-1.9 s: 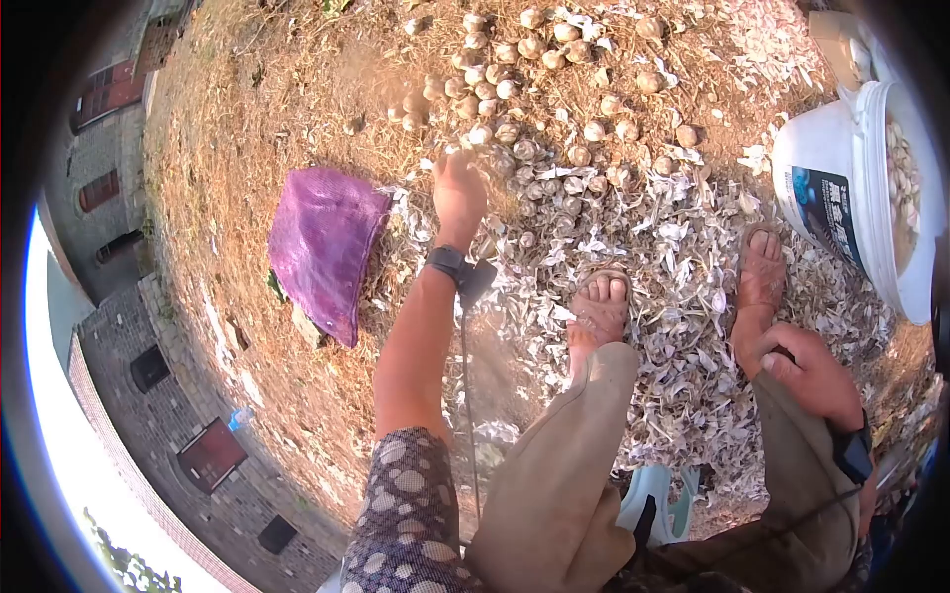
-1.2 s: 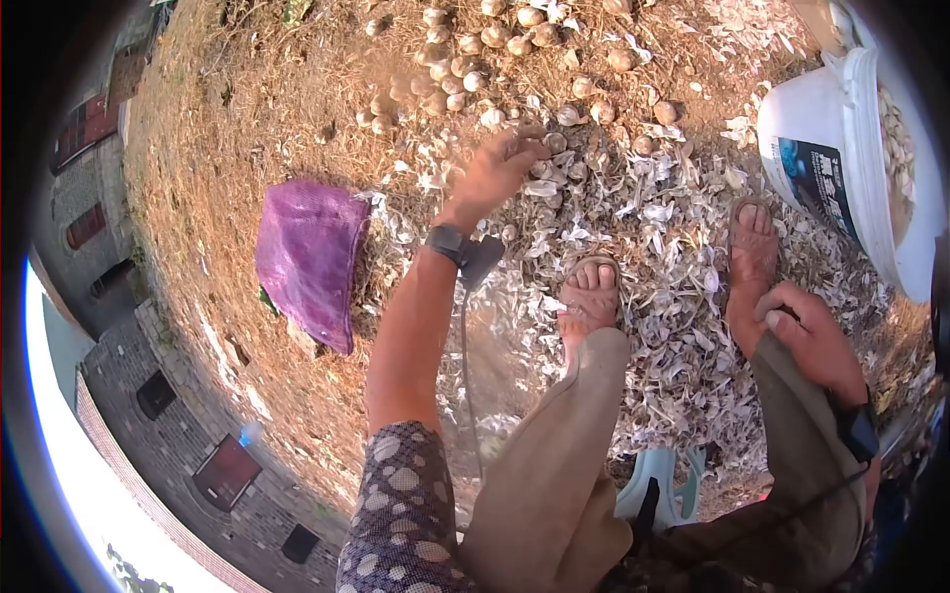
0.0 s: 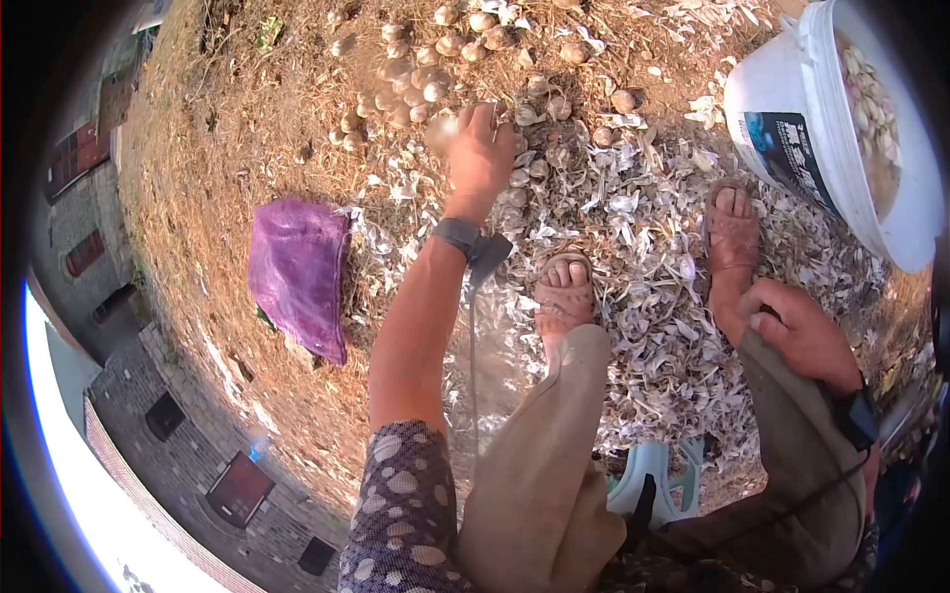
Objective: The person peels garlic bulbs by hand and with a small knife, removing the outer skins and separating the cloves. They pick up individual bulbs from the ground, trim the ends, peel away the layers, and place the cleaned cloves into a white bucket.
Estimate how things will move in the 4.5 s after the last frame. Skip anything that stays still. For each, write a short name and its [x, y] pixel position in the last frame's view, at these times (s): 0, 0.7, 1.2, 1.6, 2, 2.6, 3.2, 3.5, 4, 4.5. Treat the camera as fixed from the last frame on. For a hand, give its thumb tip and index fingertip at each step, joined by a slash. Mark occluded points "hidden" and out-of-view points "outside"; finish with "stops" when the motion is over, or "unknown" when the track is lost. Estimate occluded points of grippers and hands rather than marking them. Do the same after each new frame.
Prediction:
garlic bulb: [623, 101] [623, 101] [583, 103] [542, 108] [367, 322] outside outside [703, 567] [692, 568] [690, 572]
small knife: hidden hidden hidden hidden [267, 367] outside outside outside stops
left hand: [506, 126]/[502, 111] [583, 133]/[569, 116] [635, 113]/[629, 90] [568, 116]/[552, 97] [383, 393]/[348, 303] outside outside outside outside outside
right hand: [760, 325]/[753, 314] [772, 319]/[769, 313] [777, 318]/[772, 309] [785, 317]/[781, 309] [847, 409]/[844, 379] outside outside [689, 591]/[706, 575] [676, 589]/[696, 578] [673, 592]/[693, 583]

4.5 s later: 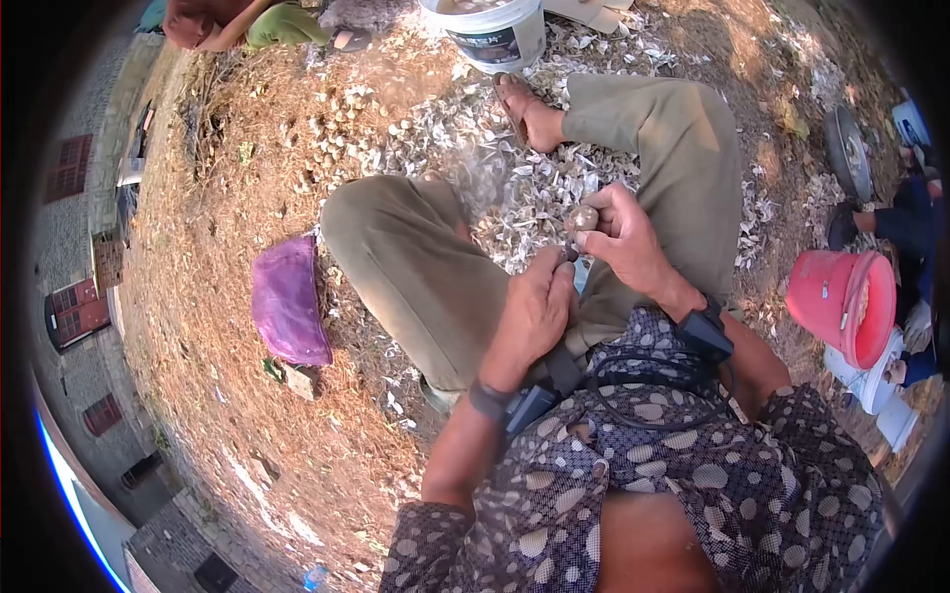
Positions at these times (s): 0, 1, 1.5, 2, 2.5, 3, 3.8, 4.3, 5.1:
garlic bulb: [583, 218] [594, 207] [584, 218] [571, 227] [561, 241] [559, 250] [563, 242] [563, 245] [587, 237]
small knife: [567, 252] [561, 252] [558, 252] [553, 239] [530, 246] [528, 247] [512, 238] [518, 244] [555, 239]
left hand: [566, 265]/[570, 270] [556, 251]/[563, 257] [560, 260]/[564, 271] [556, 252]/[561, 265] [546, 254]/[544, 238] [537, 263]/[532, 264] [545, 252]/[541, 253] [551, 246]/[548, 247] [586, 241]/[576, 245]
right hand: [580, 237]/[586, 210] [605, 208]/[579, 196] [590, 223]/[564, 213] [570, 240]/[553, 225] [566, 251]/[552, 228] [562, 269]/[560, 236] [562, 258]/[568, 228] [564, 263]/[570, 234] [595, 249]/[583, 231]

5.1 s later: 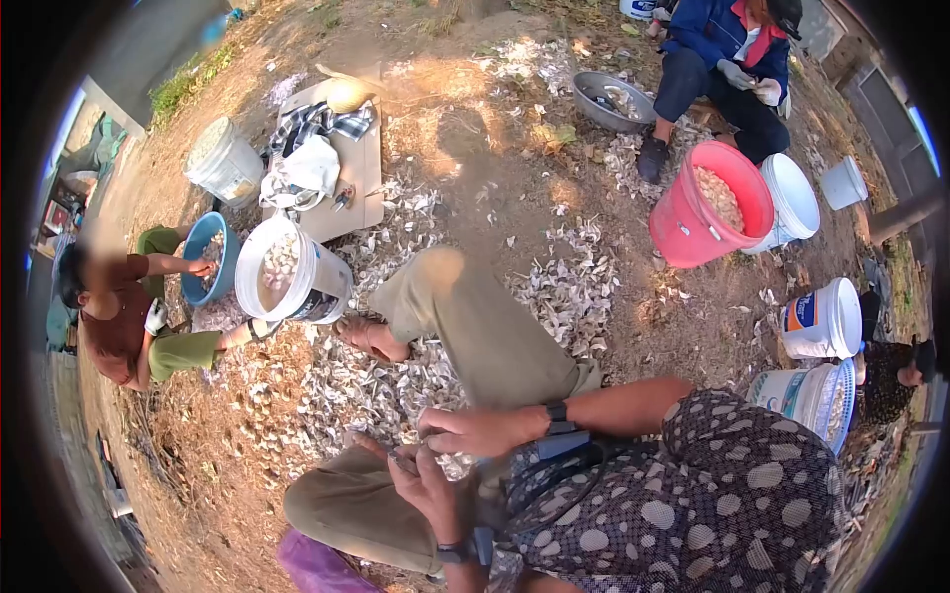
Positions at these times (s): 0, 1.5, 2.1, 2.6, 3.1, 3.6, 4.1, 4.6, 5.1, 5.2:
garlic bulb: [429, 437] [418, 449] [427, 453] [418, 451] [427, 461] [398, 471] [404, 462] [409, 458] stops
small knife: [404, 461] [392, 451] [395, 452] [403, 459] [403, 456] [382, 478] [383, 475] [389, 476] [392, 464] [391, 464]
left hand: [421, 449]/[422, 452] [407, 450]/[410, 442] [412, 453]/[416, 447] [415, 454]/[418, 453] [415, 463]/[426, 459] [385, 476]/[387, 462] [395, 467]/[388, 461] [406, 463]/[395, 459] [408, 460]/[402, 453] [406, 462]/[401, 454]
right hand: [434, 446]/[424, 435] [425, 450]/[431, 442] [434, 453]/[440, 448] [427, 454]/[434, 449] [433, 451]/[442, 454] [421, 438]/[431, 437] [419, 463]/[422, 453] [425, 449]/[428, 446] stops

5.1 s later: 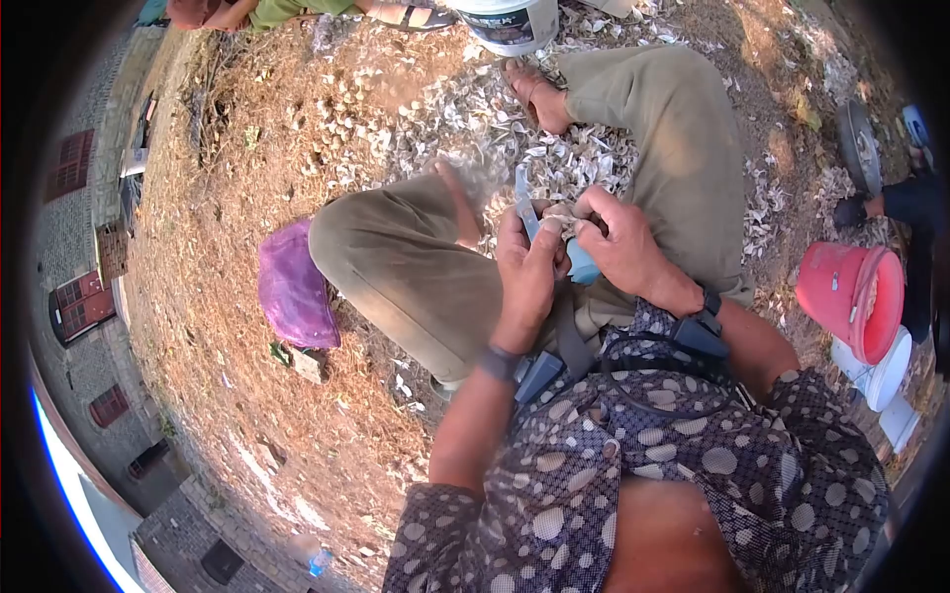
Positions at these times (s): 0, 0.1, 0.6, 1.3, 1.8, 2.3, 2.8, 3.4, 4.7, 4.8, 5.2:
garlic bulb: [558, 218] [559, 217] [561, 231] [543, 225] hidden hidden hidden [576, 226] [520, 246] stops
small knife: [527, 211] [528, 208] [531, 209] [520, 212] hidden hidden hidden [552, 226] [472, 214] [466, 216] [472, 230]
left hand: [553, 219]/[549, 207] [550, 220]/[548, 207] [546, 223]/[559, 216] [538, 219]/[543, 213] [575, 215]/[582, 217] [575, 213]/[584, 227] [580, 214]/[585, 238] [571, 223]/[578, 233] [478, 221]/[518, 225] [472, 219]/[509, 236] [503, 231]/[509, 233]
right hand: [581, 225]/[586, 217] [577, 228]/[584, 220] [576, 232]/[587, 242] [588, 206]/[595, 200] [593, 242]/[593, 210] [603, 235]/[603, 218] [610, 242]/[606, 228] [600, 226]/[593, 218] [632, 181]/[598, 204] [638, 177]/[614, 198] outside

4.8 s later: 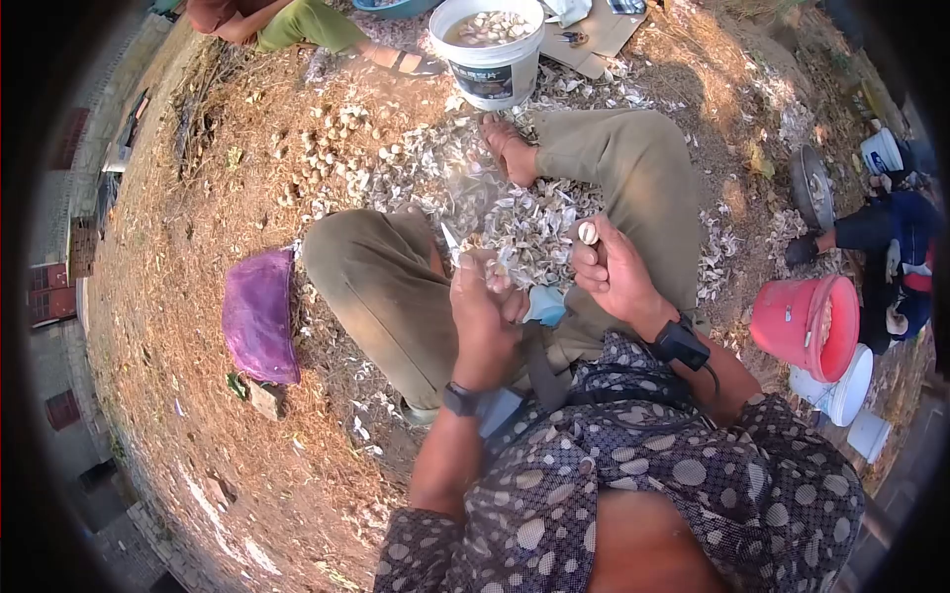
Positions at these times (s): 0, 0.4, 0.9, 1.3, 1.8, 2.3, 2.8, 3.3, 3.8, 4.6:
garlic bulb: [496, 276] [496, 276] [479, 263] [519, 268] [527, 267] [523, 275] [517, 266] [485, 278] [522, 264] [523, 278]
small knife: [453, 245] [455, 261] [452, 264] [479, 267] [495, 258] [484, 260] [478, 263] [445, 260] [487, 266] [509, 285]
left hand: [458, 248]/[490, 266] [483, 263]/[488, 266] [478, 256]/[478, 259] [501, 258]/[507, 260] [517, 265]/[524, 268] [507, 263]/[516, 271] [500, 262]/[510, 271] [467, 257]/[492, 271] [524, 268]/[519, 265] [523, 279]/[509, 287]
right hand: [604, 218]/[583, 237] outside/[556, 6] [563, 234]/[553, 228] [518, 289]/[538, 270] [535, 279]/[541, 279] [539, 271]/[527, 284] [525, 273]/[523, 260] [551, 266]/[536, 255] [546, 268]/[535, 246] [536, 290]/[531, 262]

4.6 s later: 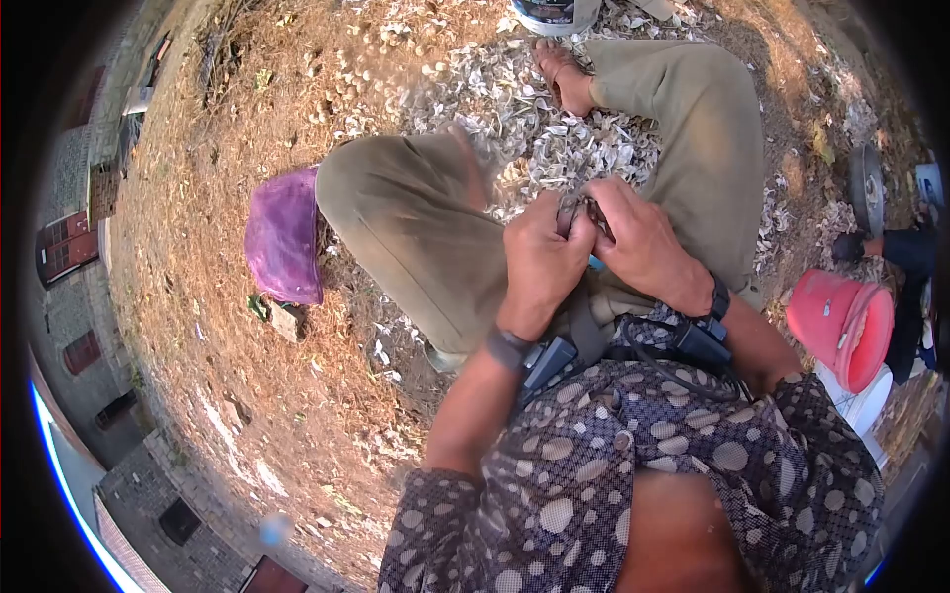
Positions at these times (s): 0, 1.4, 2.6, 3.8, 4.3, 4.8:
garlic bulb: [582, 211] hidden [577, 221] hidden [572, 207] [566, 222]
small knife: [564, 216] [535, 202] [553, 219] [524, 191] stops
left hand: [581, 211]/[565, 219] [568, 206]/[570, 196] [588, 225]/[587, 222] [544, 188]/[543, 193] [556, 190]/[553, 193] [552, 201]/[550, 204]
right hand: [594, 226]/[593, 193] [613, 192]/[602, 171] [619, 184]/[607, 168] [603, 188]/[595, 172] [594, 228]/[594, 186] [594, 233]/[584, 218]

